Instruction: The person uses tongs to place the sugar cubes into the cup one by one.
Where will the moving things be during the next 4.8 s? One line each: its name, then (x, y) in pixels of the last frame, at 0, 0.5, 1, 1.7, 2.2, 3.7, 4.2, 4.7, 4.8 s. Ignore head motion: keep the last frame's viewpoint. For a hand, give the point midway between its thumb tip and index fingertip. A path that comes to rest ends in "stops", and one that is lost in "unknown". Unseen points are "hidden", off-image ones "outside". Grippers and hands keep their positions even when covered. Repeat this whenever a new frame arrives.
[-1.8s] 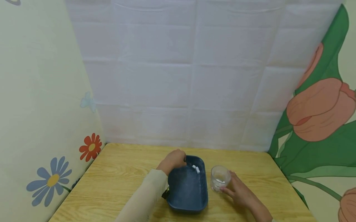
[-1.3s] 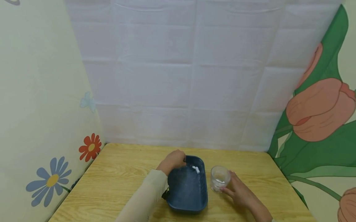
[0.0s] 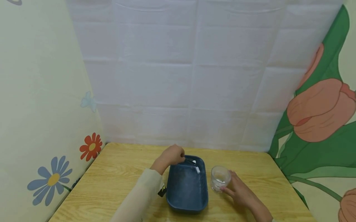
small metal tongs: (188, 159) (190, 158) (195, 158) (205, 161) (212, 167) (215, 175) (215, 175) (215, 167) (214, 165)
white sugar cube: (194, 162) (196, 160) (202, 160) (213, 164) (220, 170) (221, 179) hidden hidden hidden
left hand: (184, 161) (185, 160) (191, 160) (202, 165) (207, 169) (211, 177) (211, 176) (211, 170) (210, 168)

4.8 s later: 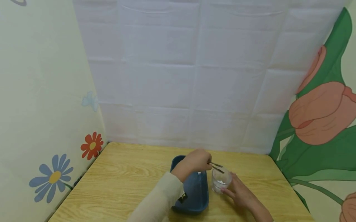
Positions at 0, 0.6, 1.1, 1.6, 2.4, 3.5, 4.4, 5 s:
small metal tongs: (215, 166) (206, 160) (201, 158) (195, 158) (192, 163) (193, 164) stops
left hand: (211, 169) (202, 163) (197, 162) (192, 162) (189, 166) stops

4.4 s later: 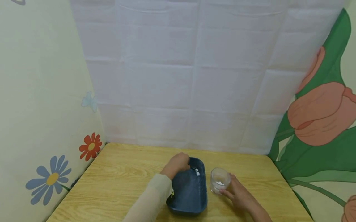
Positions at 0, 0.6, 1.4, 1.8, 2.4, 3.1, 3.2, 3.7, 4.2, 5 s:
small metal tongs: (192, 168) (192, 167) (191, 163) (192, 161) (195, 160) (197, 160) (197, 160) (201, 161) (205, 164) (211, 170)
white sugar cube: (196, 170) (196, 169) (197, 165) (199, 163) (201, 162) (204, 162) (205, 163) (208, 164) (213, 166) (219, 172)
left hand: (189, 169) (188, 168) (187, 164) (189, 163) (192, 163) (193, 163) (194, 164) (197, 166) (202, 168) (207, 172)

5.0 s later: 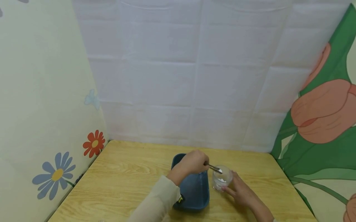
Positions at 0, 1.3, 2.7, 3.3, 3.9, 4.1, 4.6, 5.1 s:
small metal tongs: (212, 168) (216, 174) (212, 166) (203, 160) (195, 162) (193, 164) (192, 167) (192, 167)
left hand: (209, 170) (213, 176) (208, 169) (200, 165) (192, 167) (191, 167) (191, 169) (190, 171)

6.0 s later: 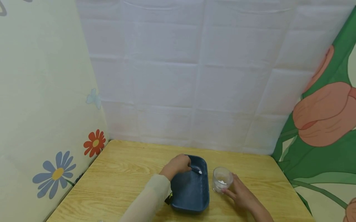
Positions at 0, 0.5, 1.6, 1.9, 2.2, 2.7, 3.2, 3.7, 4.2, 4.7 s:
small metal tongs: (194, 168) (193, 168) (196, 160) (197, 159) (198, 158) (200, 158) (206, 160) (213, 167) (215, 172) (217, 175)
white sugar cube: (200, 172) (200, 171) (203, 163) (206, 161) (207, 161) (209, 160) (215, 162) (221, 170) (223, 175) (224, 178)
left hand: (192, 172) (191, 171) (193, 165) (194, 163) (197, 161) (199, 161) (203, 164) (210, 170) (211, 175) (213, 177)

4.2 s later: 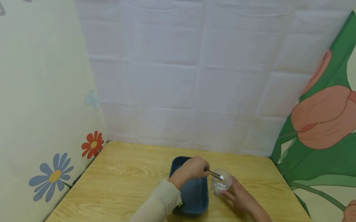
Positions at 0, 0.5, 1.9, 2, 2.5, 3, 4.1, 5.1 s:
small metal tongs: (214, 175) (215, 177) (213, 169) (211, 166) (200, 160) (187, 155) (159, 165) (157, 173)
left hand: (210, 177) (212, 179) (210, 173) (208, 171) (198, 165) (183, 161) (158, 171) (153, 181)

